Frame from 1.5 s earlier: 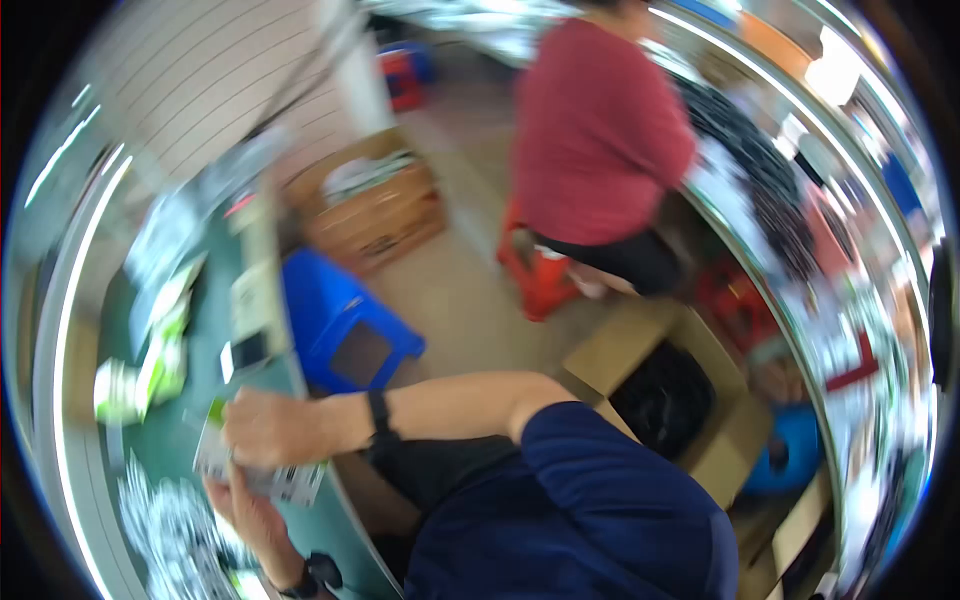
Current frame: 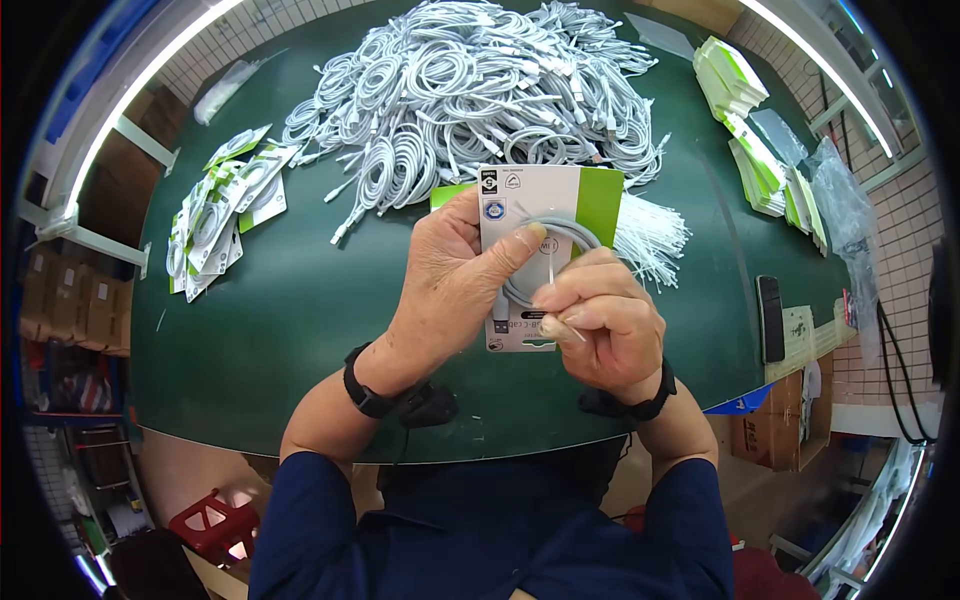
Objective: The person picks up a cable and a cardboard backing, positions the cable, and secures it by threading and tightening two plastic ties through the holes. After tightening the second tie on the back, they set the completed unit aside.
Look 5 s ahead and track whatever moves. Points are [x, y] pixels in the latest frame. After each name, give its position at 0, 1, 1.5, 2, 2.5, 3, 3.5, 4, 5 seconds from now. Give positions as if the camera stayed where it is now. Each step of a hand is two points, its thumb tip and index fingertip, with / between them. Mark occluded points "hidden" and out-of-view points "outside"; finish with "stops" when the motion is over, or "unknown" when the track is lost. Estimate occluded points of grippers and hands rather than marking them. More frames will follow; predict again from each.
green and white backing card: [549, 255] [545, 270] [550, 280] [548, 279] [548, 274] [550, 276] [553, 280] [523, 269] [602, 345]
coiled white cable: [547, 262] [546, 275] [547, 284] [546, 281] [546, 279] [547, 281] [550, 283] [511, 281] [595, 350]
white plastic zip tie: [555, 292] [558, 301] [577, 270] [572, 238] [560, 257] [560, 259] [562, 251] hidden hidden
left hand: [537, 228]/[540, 201] [538, 244]/[538, 214] [544, 256]/[546, 226] [547, 257]/[547, 227] [543, 256]/[544, 222] [545, 257]/[545, 223] [547, 260]/[545, 233] [503, 234]/[499, 207] [605, 317]/[612, 282]
right hand: [530, 321]/[571, 315] [533, 295]/[564, 291] [559, 269]/[585, 269] [567, 252]/[569, 238] [568, 283]/[562, 270] [566, 271]/[566, 267] [568, 257]/[572, 250] [549, 274]/[566, 273] [661, 353]/[648, 341]

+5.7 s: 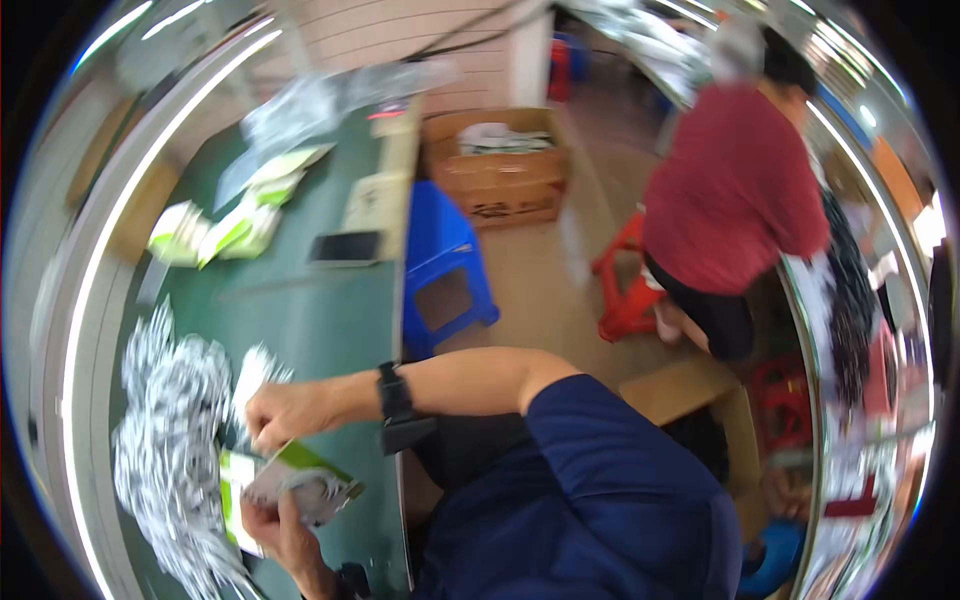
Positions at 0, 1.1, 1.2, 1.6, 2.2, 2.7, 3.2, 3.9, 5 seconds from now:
green and white backing card: [297, 486] [245, 547] [246, 543] [252, 540] [251, 521] [251, 519] [252, 534] outside hidden
coiled white cable: [307, 493] [248, 548] [247, 543] [251, 539] [246, 516] [244, 516] [251, 531] outside hidden
white plastic zip tie: hidden [228, 540] [227, 535] [231, 531] [226, 510] hidden hidden hidden hidden
coiled white cable: hidden hidden hidden hidden hidden hidden hidden outside [197, 580]
left hand: [285, 491]/[268, 474] [218, 553]/[216, 547] [224, 547]/[216, 540] [227, 540]/[217, 532] [254, 522]/[223, 523] [253, 518]/[227, 517] [257, 545]/[251, 551] outside [197, 579]/[195, 582]
right hand: [266, 454]/[267, 448] [236, 534]/[228, 528] [233, 528]/[225, 524] [242, 528]/[237, 522] [233, 511]/[207, 480] [235, 503]/[210, 481] [238, 501]/[200, 502] [259, 528]/[226, 526] [277, 532]/[261, 534]

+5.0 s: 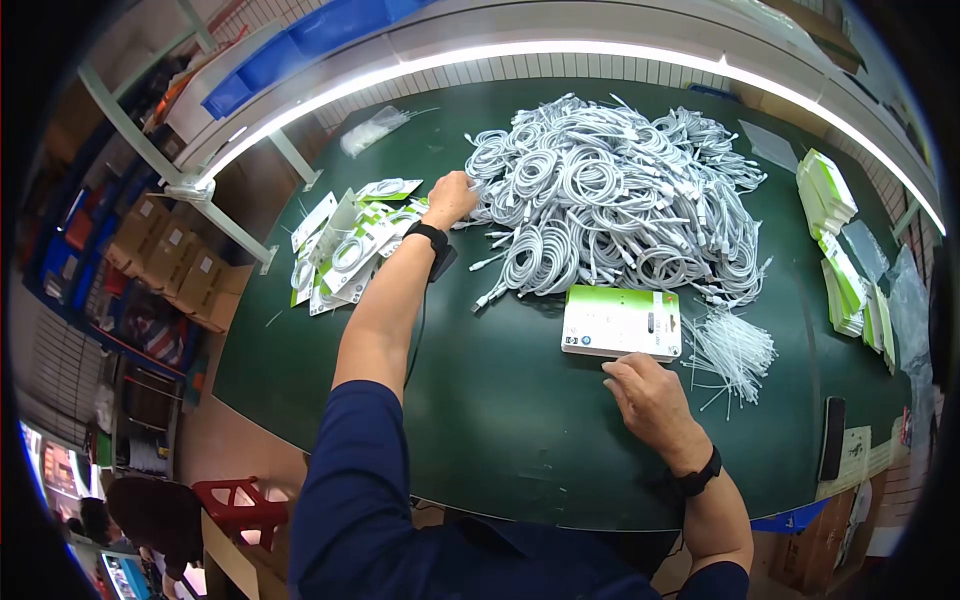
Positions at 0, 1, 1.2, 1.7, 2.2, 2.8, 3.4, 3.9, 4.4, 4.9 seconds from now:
coiled white cable: [477, 195] [646, 338] [638, 339] [626, 331] [627, 340] [622, 338] [614, 365] [608, 380] [610, 389] [615, 376]
left hand: [475, 193]/[470, 187] [613, 349]/[630, 341] [610, 347]/[632, 345] [603, 320]/[608, 331] [603, 321]/[618, 341] [581, 304]/[612, 315] [608, 312]/[611, 324] [621, 376]/[629, 335] [605, 382]/[610, 362] [614, 367]/[615, 310]
right hand: [610, 388]/[609, 368] [651, 366]/[629, 349] [638, 368]/[625, 352] [597, 409]/[585, 421] [643, 353]/[615, 366] [660, 339]/[632, 332] [642, 352]/[615, 368] [618, 389]/[615, 406] [611, 400]/[608, 415] [623, 379]/[615, 396]

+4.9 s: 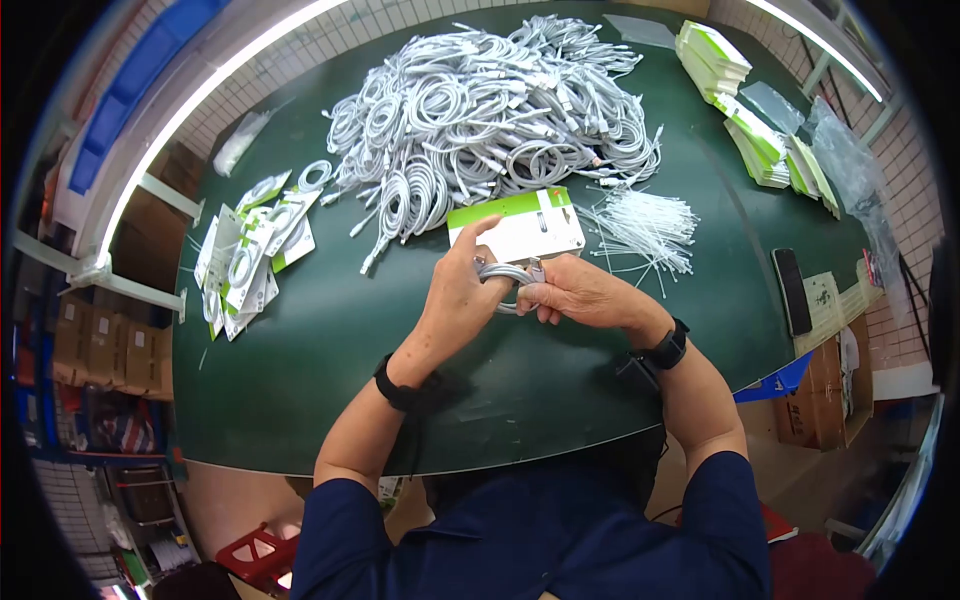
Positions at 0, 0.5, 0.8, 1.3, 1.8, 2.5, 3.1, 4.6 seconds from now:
coiled white cable: [507, 285] [519, 245] [516, 237] [507, 241] [527, 261] [535, 251] [565, 190] [492, 260]
green and white backing card: [516, 225] [516, 225] [516, 225] [516, 225] [516, 225] [516, 225] [529, 229] [468, 314]
left hand: [510, 278]/[492, 221] [552, 300]/[554, 234] [539, 290]/[554, 248] [522, 278]/[522, 262] [529, 304]/[539, 295] [520, 302]/[535, 288] [515, 274]/[516, 204] [495, 351]/[488, 343]
right hand: [522, 287]/[524, 308] [544, 244]/[526, 261] [555, 231]/[532, 206] [539, 271]/[532, 209] [542, 308]/[532, 273] [555, 288]/[553, 266] [568, 231]/[575, 212] [508, 292]/[498, 279]

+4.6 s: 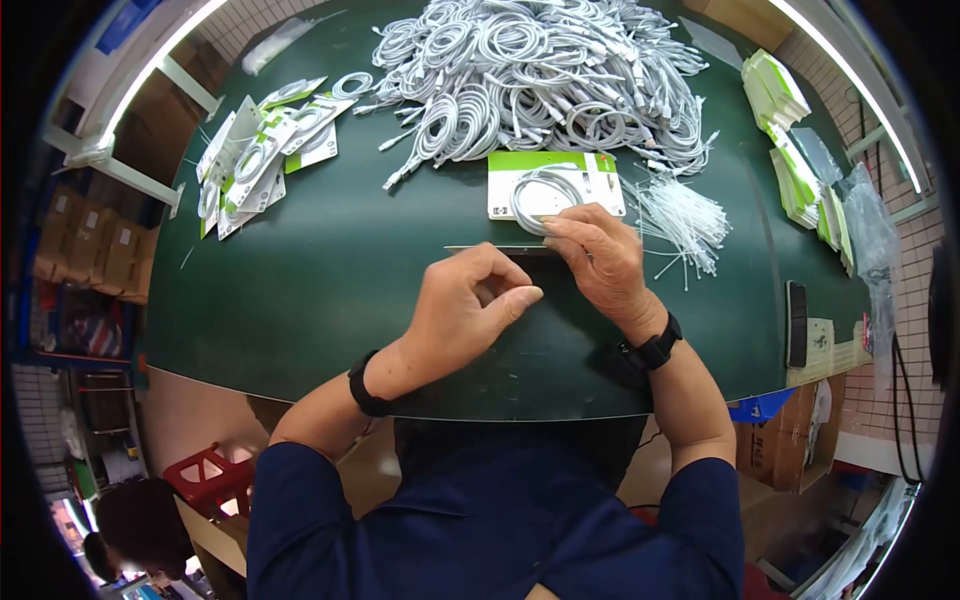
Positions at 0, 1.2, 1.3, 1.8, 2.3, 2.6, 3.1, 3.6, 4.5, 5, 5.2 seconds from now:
coiled white cable: [546, 201] [529, 222] [529, 220] [533, 217] [540, 221] [538, 223] [534, 219] [521, 202] [539, 224] [613, 318] [643, 366]
green and white backing card: [510, 249] [517, 235] [518, 233] [523, 238] [534, 243] [532, 245] [526, 231] [527, 216] [546, 226] [571, 302] [584, 326]
white plastic zip tie: hidden hidden hidden hidden hidden hidden hidden hidden [680, 181] [651, 210] [639, 234]
left hand: [528, 296]/[521, 285] [522, 265]/[534, 245] [523, 245]/[533, 236] [527, 215]/[527, 207] [534, 215]/[537, 214] [533, 213]/[538, 216] [527, 219]/[529, 206] [514, 202]/[509, 186] [533, 223]/[524, 206] [546, 314]/[570, 279] [545, 331]/[578, 306]
right hand: [551, 239]/[550, 221] [538, 272]/[531, 251] [535, 271]/[531, 249] [537, 265]/[536, 242] [545, 262]/[543, 239] [547, 266]/[543, 243] [540, 264]/[539, 240] [646, 207]/[657, 200] [673, 175]/[677, 177] [646, 217]/[651, 208] [644, 240]/[651, 227]

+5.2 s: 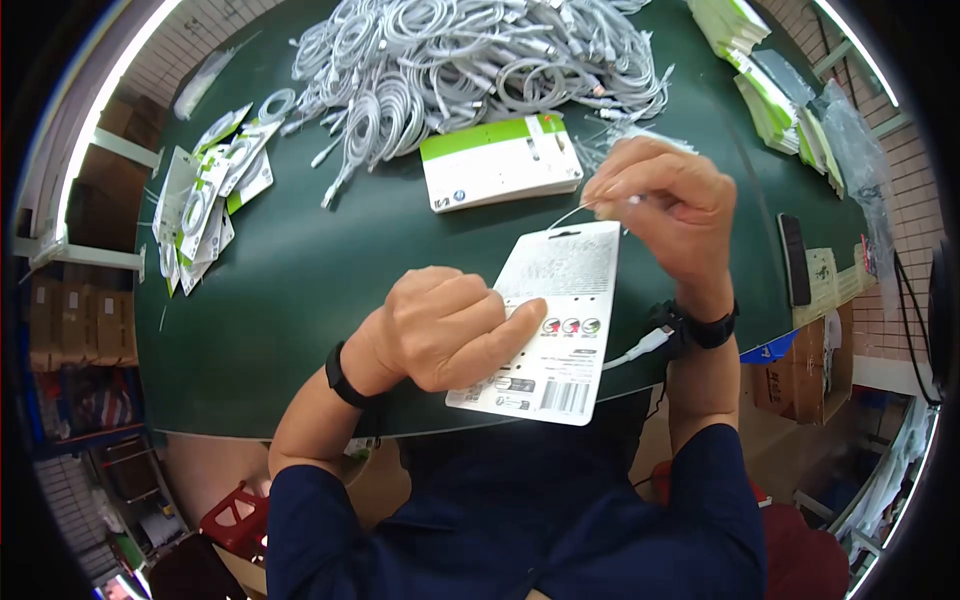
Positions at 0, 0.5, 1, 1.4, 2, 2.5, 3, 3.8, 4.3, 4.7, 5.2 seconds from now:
coiled white cable: [622, 357] [645, 387] [644, 382] [644, 383] [632, 390] [531, 281] [483, 139] [504, 146] [509, 149] [517, 149] [528, 150]
green and white backing card: [546, 322] [552, 355] [550, 353] [550, 353] [551, 359] [516, 255] [491, 137] [502, 145] [510, 149] [514, 145] [521, 145]
white plastic zip tie: [590, 206] [614, 290] [594, 293] [574, 297] [574, 290] [538, 203] [495, 215] [506, 217] [491, 245] [520, 210] [521, 193]
left hand: [505, 333]/[532, 304] [521, 363]/[554, 338] [516, 361]/[552, 333] [516, 360]/[552, 329] [518, 349]/[551, 321] [511, 278]/[512, 247] [471, 144]/[462, 126] [489, 149]/[478, 130] [492, 149]/[487, 133] [505, 160]/[500, 145] [510, 162]/[503, 141]
right hand: [598, 210]/[602, 195] [609, 307]/[622, 284] [594, 298]/[600, 281] [576, 298]/[577, 282] [560, 307]/[555, 299] [605, 171]/[605, 150] [526, 237]/[505, 225] [511, 230]/[515, 223] [514, 240]/[510, 231] [526, 204]/[530, 199] [527, 204]/[535, 197]

